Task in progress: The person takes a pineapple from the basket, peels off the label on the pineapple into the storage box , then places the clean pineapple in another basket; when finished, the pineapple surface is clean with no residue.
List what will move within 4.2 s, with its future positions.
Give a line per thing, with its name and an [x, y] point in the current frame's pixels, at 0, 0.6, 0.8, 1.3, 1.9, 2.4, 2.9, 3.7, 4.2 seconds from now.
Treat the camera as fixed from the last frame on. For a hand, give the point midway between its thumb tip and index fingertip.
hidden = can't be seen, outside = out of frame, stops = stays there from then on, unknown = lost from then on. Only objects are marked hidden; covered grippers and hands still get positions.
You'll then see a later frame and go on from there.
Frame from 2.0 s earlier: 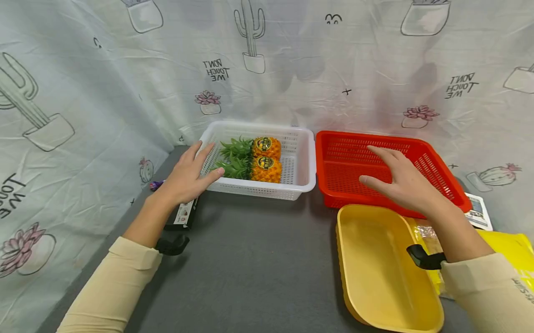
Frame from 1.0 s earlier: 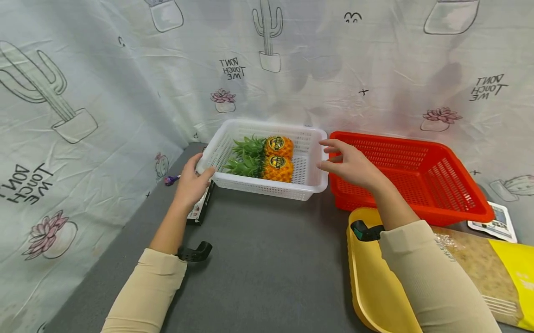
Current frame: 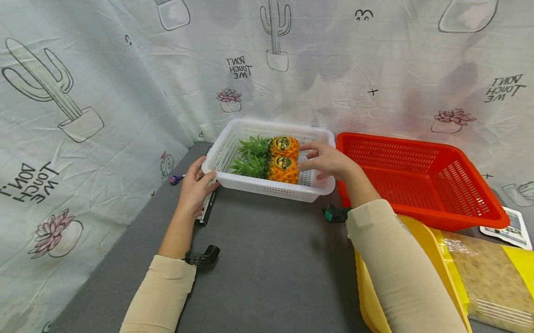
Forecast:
toy pineapple with green leaves: [271, 168] [271, 168] [271, 168] [270, 168] [268, 167] [264, 153] [264, 148] [274, 171] [277, 194]
round black and yellow label: [283, 163] [283, 163] [283, 163] [283, 163] [281, 160] [283, 144] [288, 139] [302, 166] [306, 187]
right hand: [295, 159] [289, 163] [289, 164] [286, 165] [286, 165] [285, 150] [291, 145] [306, 172] [309, 194]

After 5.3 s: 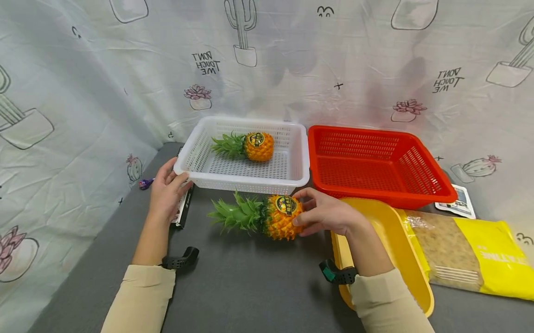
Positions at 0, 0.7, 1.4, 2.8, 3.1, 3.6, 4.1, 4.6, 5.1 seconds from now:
toy pineapple with green leaves: [265, 216] [265, 222] [271, 223] stops
round black and yellow label: [285, 205] [284, 211] stops
left hand: [177, 164] [184, 155] [269, 217] stops
right hand: [290, 211] [288, 216] [288, 219] [280, 212] [281, 211] [280, 213] [280, 212] [282, 213] [284, 207]

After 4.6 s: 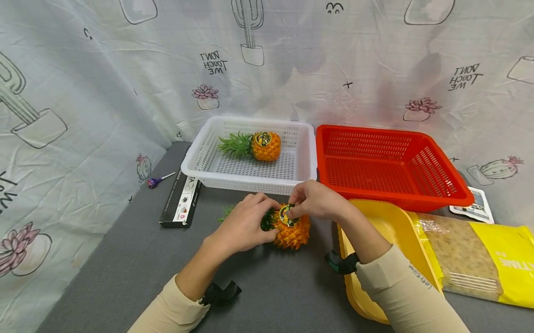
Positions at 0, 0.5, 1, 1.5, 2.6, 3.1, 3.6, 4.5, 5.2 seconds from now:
round black and yellow label: [288, 216] [288, 216] [289, 215] [290, 210] [330, 219] [344, 218] [353, 227] [351, 234] [352, 235]
right hand: [288, 214] [290, 208] [288, 206] [289, 203] [329, 209] [344, 210] [353, 218] [353, 228] [349, 228]

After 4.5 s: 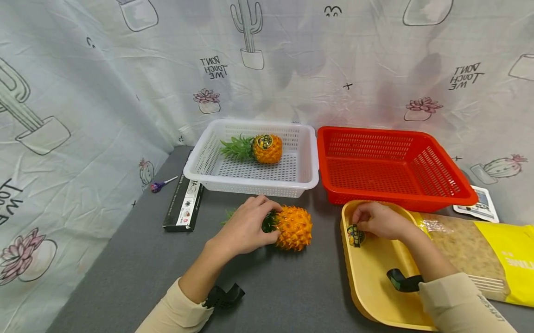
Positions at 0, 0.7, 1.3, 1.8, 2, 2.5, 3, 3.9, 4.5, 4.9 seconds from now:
toy pineapple with green leaves: [281, 228] [281, 227] [281, 228] [280, 229] [280, 228] [281, 228] [280, 227] [280, 227] [281, 227] [296, 227]
left hand: [279, 223] [278, 223] [278, 223] [278, 223] [278, 223] [278, 223] [278, 223] [279, 223] [267, 203] [255, 190]
right hand: [356, 229] [352, 230] [341, 216] [322, 211] [312, 212] [298, 219] [292, 224] [293, 224] [297, 225] [317, 224]

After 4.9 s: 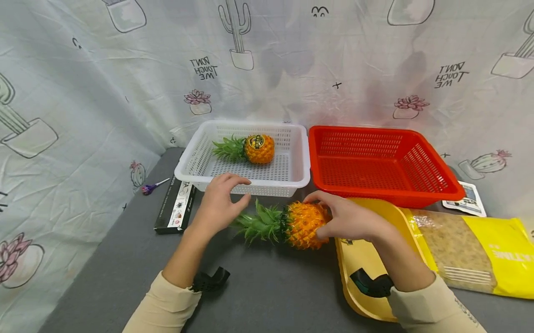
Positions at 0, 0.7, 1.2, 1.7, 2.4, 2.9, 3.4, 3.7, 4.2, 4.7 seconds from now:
toy pineapple with green leaves: [288, 225] [312, 207] [312, 200] [329, 178] [354, 156] [364, 145] [362, 148] [363, 153] [360, 159] [360, 159]
right hand: [308, 221] [340, 206] [344, 197] [367, 174] [388, 153] [393, 143] [389, 146] [385, 150] [386, 154] [388, 150]

